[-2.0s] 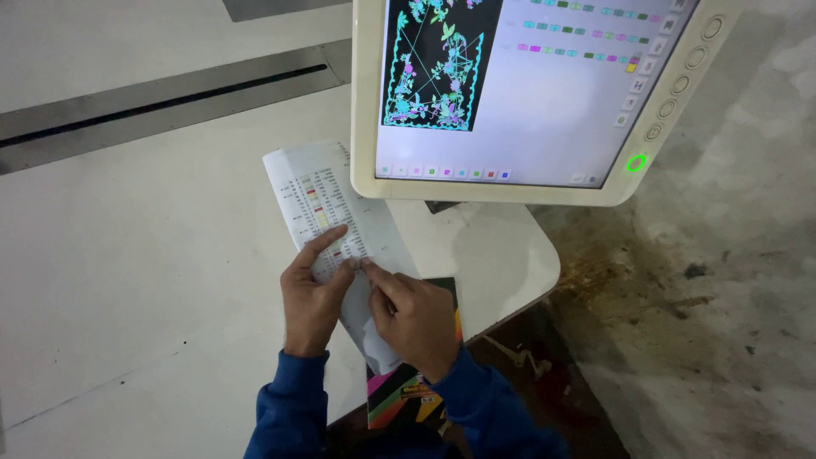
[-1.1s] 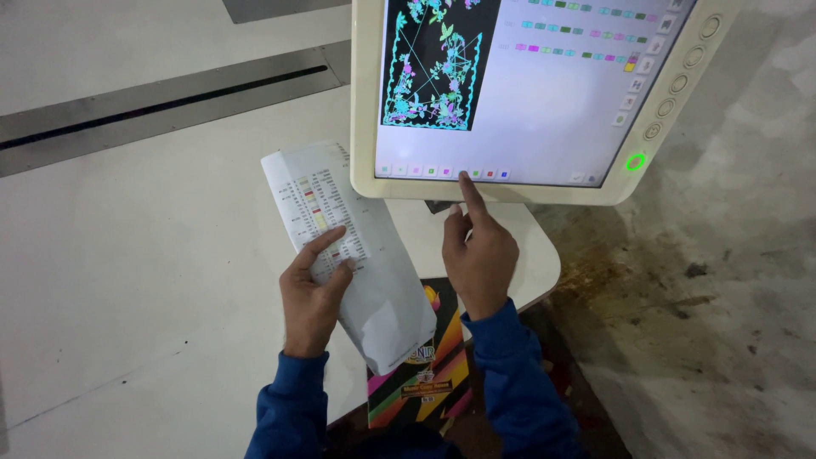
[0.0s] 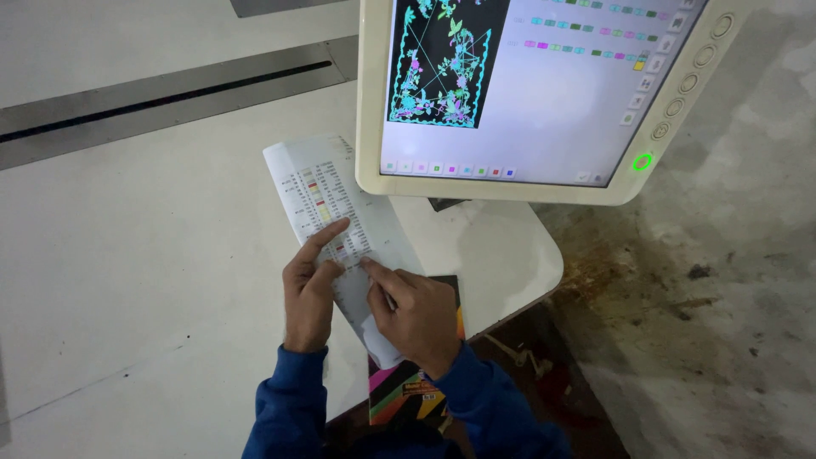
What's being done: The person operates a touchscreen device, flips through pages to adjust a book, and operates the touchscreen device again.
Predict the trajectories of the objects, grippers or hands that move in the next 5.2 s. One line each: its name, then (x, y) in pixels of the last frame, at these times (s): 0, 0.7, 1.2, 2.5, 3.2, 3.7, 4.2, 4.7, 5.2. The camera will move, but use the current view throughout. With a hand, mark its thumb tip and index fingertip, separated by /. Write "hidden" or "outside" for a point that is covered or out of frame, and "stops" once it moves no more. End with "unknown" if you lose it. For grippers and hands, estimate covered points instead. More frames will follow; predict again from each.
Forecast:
folded white printed worksheets: (348, 246) (347, 244) (347, 244) (355, 258) (360, 259) (304, 237) (413, 226) (484, 184) (484, 187)
left hand: (339, 266)/(346, 216) (332, 277)/(344, 216) (334, 276)/(345, 213) (332, 276)/(349, 230) (357, 253)/(330, 213) (335, 269)/(267, 228) (413, 240)/(376, 177) (486, 203)/(468, 137) (483, 205)/(467, 143)
right hand: (375, 278)/(363, 263) (355, 287)/(348, 272) (379, 274)/(371, 260) (396, 205)/(396, 170) (406, 212)/(406, 181) (428, 226)/(426, 194) (494, 224)/(496, 195) (576, 222)/(581, 202) (570, 223)/(575, 201)

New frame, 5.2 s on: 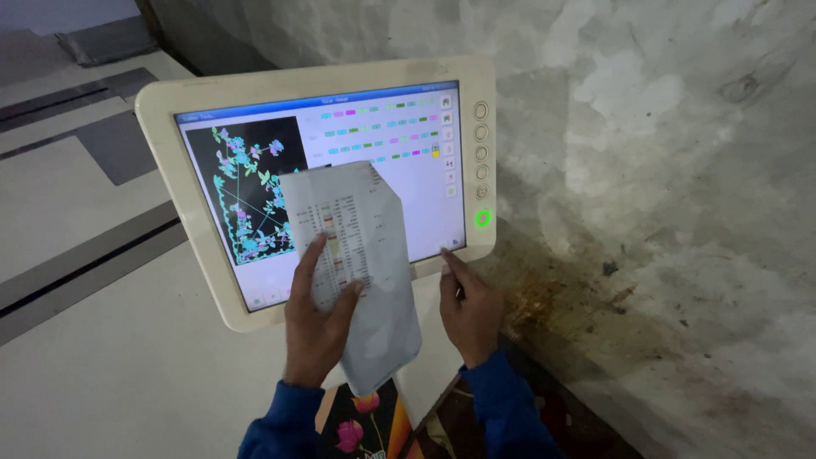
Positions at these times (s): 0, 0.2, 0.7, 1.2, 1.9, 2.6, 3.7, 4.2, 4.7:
folded white printed worksheets: (354, 270) (345, 283) (360, 336) (352, 347) (362, 359) (361, 359) (353, 351) stops
left hand: (359, 286)/(328, 240) (349, 297)/(314, 255) (357, 369)/(346, 347) (354, 375)/(352, 358) (364, 381)/(367, 374) (362, 381)/(366, 362) (356, 377)/(357, 360) (356, 376)/(352, 354) (355, 375)/(349, 351)
right hand: (445, 271)/(444, 253) (446, 272)/(445, 254) (435, 257)/(433, 236) (441, 185)/(448, 151) (450, 186)/(448, 159) (434, 223)/(434, 199) (438, 256)/(437, 239) (440, 186)/(449, 155) (425, 239)/(429, 211)

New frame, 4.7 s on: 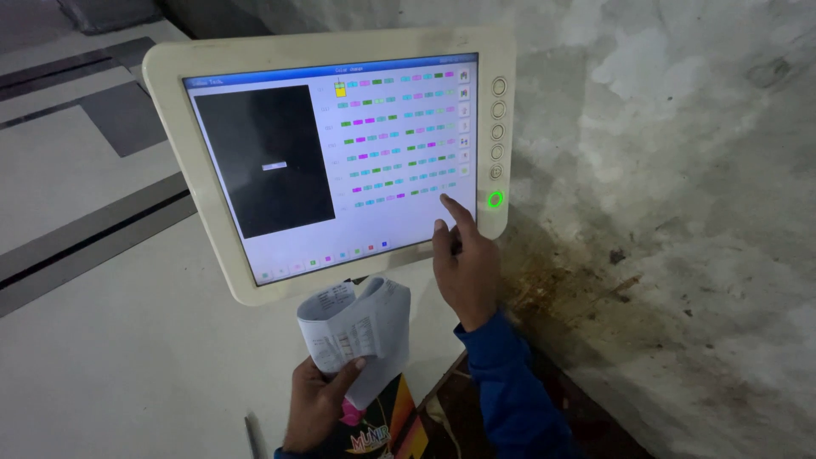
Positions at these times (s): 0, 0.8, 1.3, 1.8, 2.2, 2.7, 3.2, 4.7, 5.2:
folded white printed worksheets: (358, 334) (350, 334) (320, 329) (281, 305) (298, 288) (292, 270) (288, 271) (301, 277) (285, 301)
left hand: (362, 360)/(357, 336) (354, 356)/(350, 337) (323, 349)/(287, 334) (299, 324)/(213, 289) (301, 301)/(268, 262) (306, 300)/(239, 232) (302, 300)/(250, 238) (279, 292)/(179, 241) (269, 314)/(266, 281)
right hand: (439, 226)/(443, 197) (412, 233)/(418, 199) (398, 274)/(396, 257) (314, 341)/(338, 268) (338, 298)/(365, 231) (338, 253)/(332, 221) (340, 257)/(336, 222) (337, 268)/(378, 199) (360, 267)/(383, 210)

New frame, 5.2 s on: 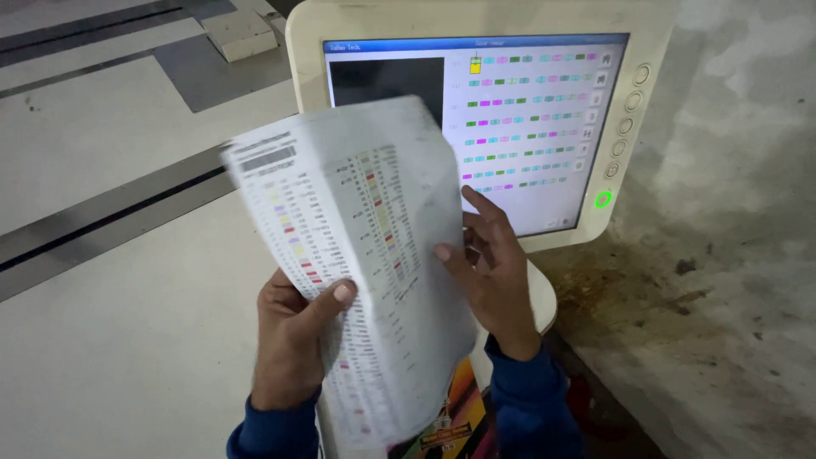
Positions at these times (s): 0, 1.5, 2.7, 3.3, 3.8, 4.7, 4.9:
folded white printed worksheets: (363, 274) (379, 290) (401, 275) (395, 269) (385, 322) (437, 361) (450, 320)
left hand: (351, 287)/(346, 251) (376, 254)/(386, 278) (354, 262)/(372, 272) (305, 289)/(333, 238) (314, 278)/(326, 269) (363, 298)/(346, 251) (447, 457)/(378, 299)
right hand: (441, 248)/(468, 189) (384, 288)/(392, 255) (433, 286)/(450, 284) (494, 235)/(510, 217) (451, 238)/(543, 196) (499, 258)/(502, 277) (474, 271)/(478, 279)

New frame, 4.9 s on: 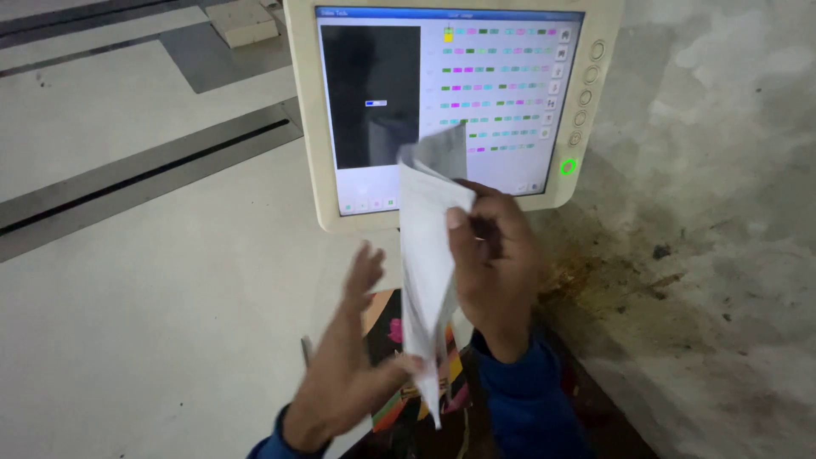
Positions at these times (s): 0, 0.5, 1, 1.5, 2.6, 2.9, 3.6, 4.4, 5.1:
folded white printed worksheets: (431, 261) (387, 252) (394, 250) (415, 222) (380, 214) (382, 224) (398, 210) (383, 202) (371, 183)
left hand: (422, 367)/(368, 247) (348, 262)/(319, 211) (336, 230)/(327, 211) (420, 276)/(365, 205) (377, 247)/(379, 204) (362, 219)/(350, 155) (399, 255)/(387, 191) (386, 242)/(355, 172) (378, 183)/(310, 138)
right hand: (453, 216)/(458, 226) (445, 223)/(456, 195) (457, 226)/(465, 185) (451, 215)/(445, 171) (398, 262)/(393, 204) (410, 271)/(400, 207) (413, 258)/(416, 186) (410, 235)/(445, 172) (410, 214)/(391, 169)

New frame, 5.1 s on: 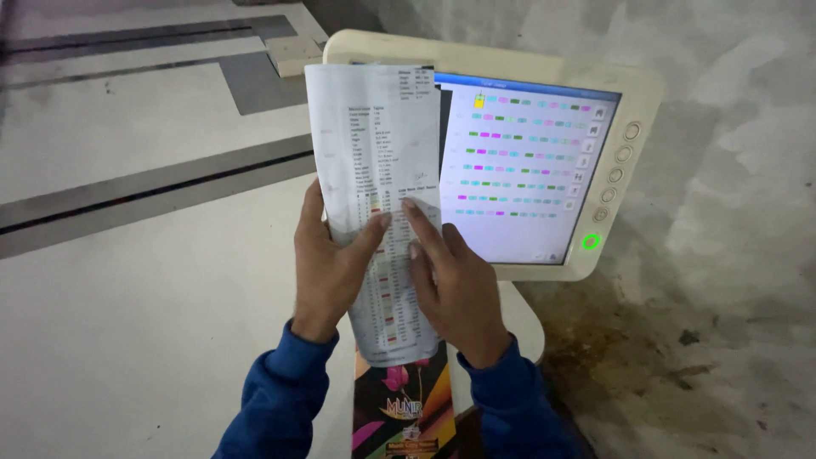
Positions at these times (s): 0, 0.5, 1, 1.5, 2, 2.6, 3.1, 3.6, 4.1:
folded white printed worksheets: (385, 214) (375, 203) (371, 201) (368, 202) (350, 203) (381, 205) (383, 234) (359, 248) (361, 248)
left hand: (391, 216)/(334, 166) (391, 207)/(370, 209) (387, 194)/(372, 206) (383, 197)/(368, 209) (365, 199)/(353, 205) (389, 211)/(345, 160) (392, 243)/(393, 200) (364, 255)/(364, 217) (370, 253)/(372, 218)
right hand: (418, 249)/(406, 203) (409, 246)/(399, 199) (403, 240)/(398, 196) (396, 244)/(391, 197) (388, 250)/(384, 201) (410, 252)/(412, 199) (429, 262)/(426, 217) (434, 237)/(432, 203) (469, 157)/(466, 113)

